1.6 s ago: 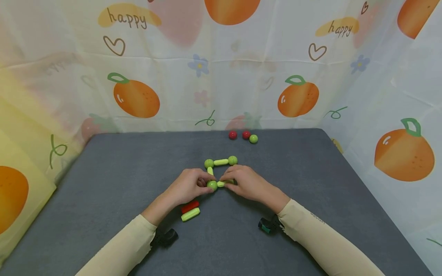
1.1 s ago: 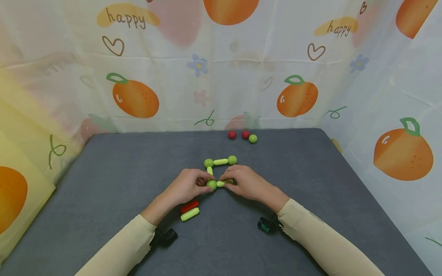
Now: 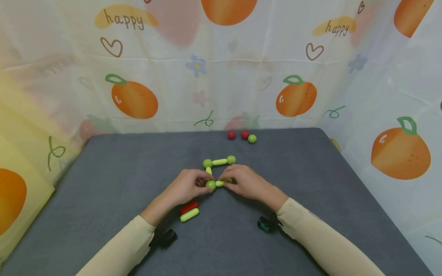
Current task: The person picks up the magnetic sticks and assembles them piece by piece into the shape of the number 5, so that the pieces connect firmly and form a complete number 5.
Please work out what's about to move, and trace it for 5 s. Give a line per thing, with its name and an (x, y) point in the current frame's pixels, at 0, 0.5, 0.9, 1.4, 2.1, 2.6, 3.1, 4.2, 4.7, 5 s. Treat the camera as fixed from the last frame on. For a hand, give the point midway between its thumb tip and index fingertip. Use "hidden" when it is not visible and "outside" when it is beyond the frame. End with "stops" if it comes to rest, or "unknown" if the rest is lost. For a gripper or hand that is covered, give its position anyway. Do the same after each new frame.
green magnetic ball: (252, 139) (252, 139) (252, 139) (252, 139) (252, 140) (252, 143) (252, 147) (237, 169) (233, 173) (231, 174)
left hand: (211, 186) (209, 186) (208, 186) (209, 186) (208, 186) (208, 186) (207, 184) (204, 179) stops
right hand: (218, 184) (230, 164) (248, 144) (250, 139) (248, 140) (247, 144) (247, 148) (232, 169) (228, 173) (226, 174)

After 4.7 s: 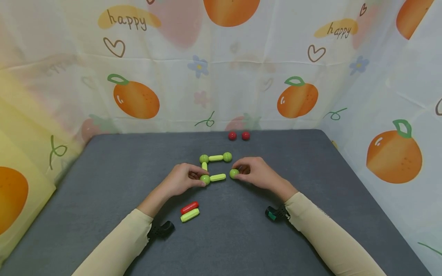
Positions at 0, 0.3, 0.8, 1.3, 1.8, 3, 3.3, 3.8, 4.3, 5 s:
light green magnetic stick: (190, 215) (190, 215) (190, 215) (190, 215) (190, 215) (194, 213) (196, 216) (205, 220) (201, 223) (220, 203)
left hand: (204, 179) (204, 179) (205, 179) (205, 178) (204, 179) (192, 215) (195, 221) (204, 220) (200, 224) (217, 206)

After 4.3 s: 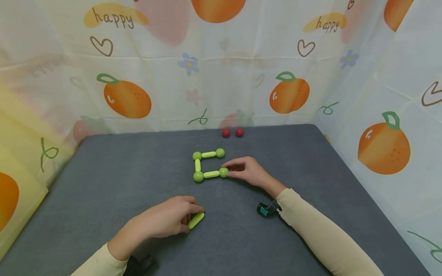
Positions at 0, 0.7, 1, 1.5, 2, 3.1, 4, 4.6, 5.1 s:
light green magnetic stick: (196, 220) (214, 200) (220, 190) (225, 185) stops
left hand: (194, 221) (211, 203) (217, 195) (222, 189) (223, 188) (222, 187) (221, 177) (215, 133) (219, 131)

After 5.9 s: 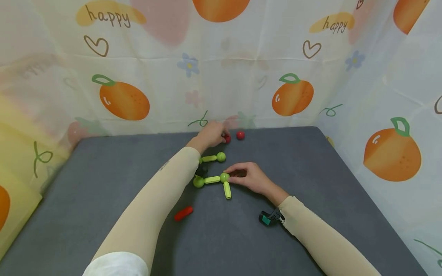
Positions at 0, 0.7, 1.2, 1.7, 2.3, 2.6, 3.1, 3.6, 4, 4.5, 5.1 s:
red magnetic ball: (227, 139) (227, 140) (222, 142) (214, 152) (212, 179) (217, 191) (222, 200) (226, 205) (228, 204) stops
left hand: (224, 138) (223, 139) (218, 142) (210, 152) (208, 181) (214, 192) (219, 200) (222, 205) (225, 205) stops

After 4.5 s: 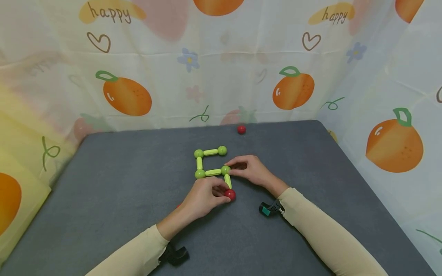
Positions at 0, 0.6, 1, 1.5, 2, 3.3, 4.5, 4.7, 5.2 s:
red magnetic stick: (184, 205) (184, 205) (184, 205) (184, 205) (184, 205) (201, 198) (216, 196) stops
left hand: (226, 196) (227, 196) (227, 196) (210, 182) (185, 194) (198, 199) (213, 197) stops
right hand: (223, 169) (223, 169) (222, 168) (227, 162) (232, 176) (226, 196) stops

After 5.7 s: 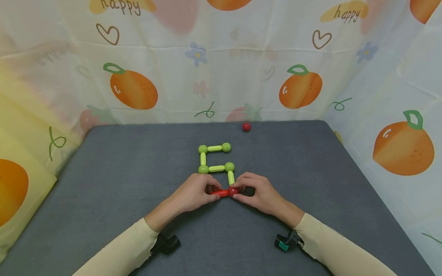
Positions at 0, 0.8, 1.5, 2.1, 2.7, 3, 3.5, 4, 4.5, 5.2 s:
red magnetic ball: (247, 126) (247, 126) (247, 126) (247, 126) (247, 126) (247, 126) (249, 130) (250, 133) (248, 133) (242, 138)
left hand: (217, 194) (223, 163) (229, 132) (237, 127) (237, 128) (237, 127) (245, 131) (246, 133) (244, 133) (238, 139)

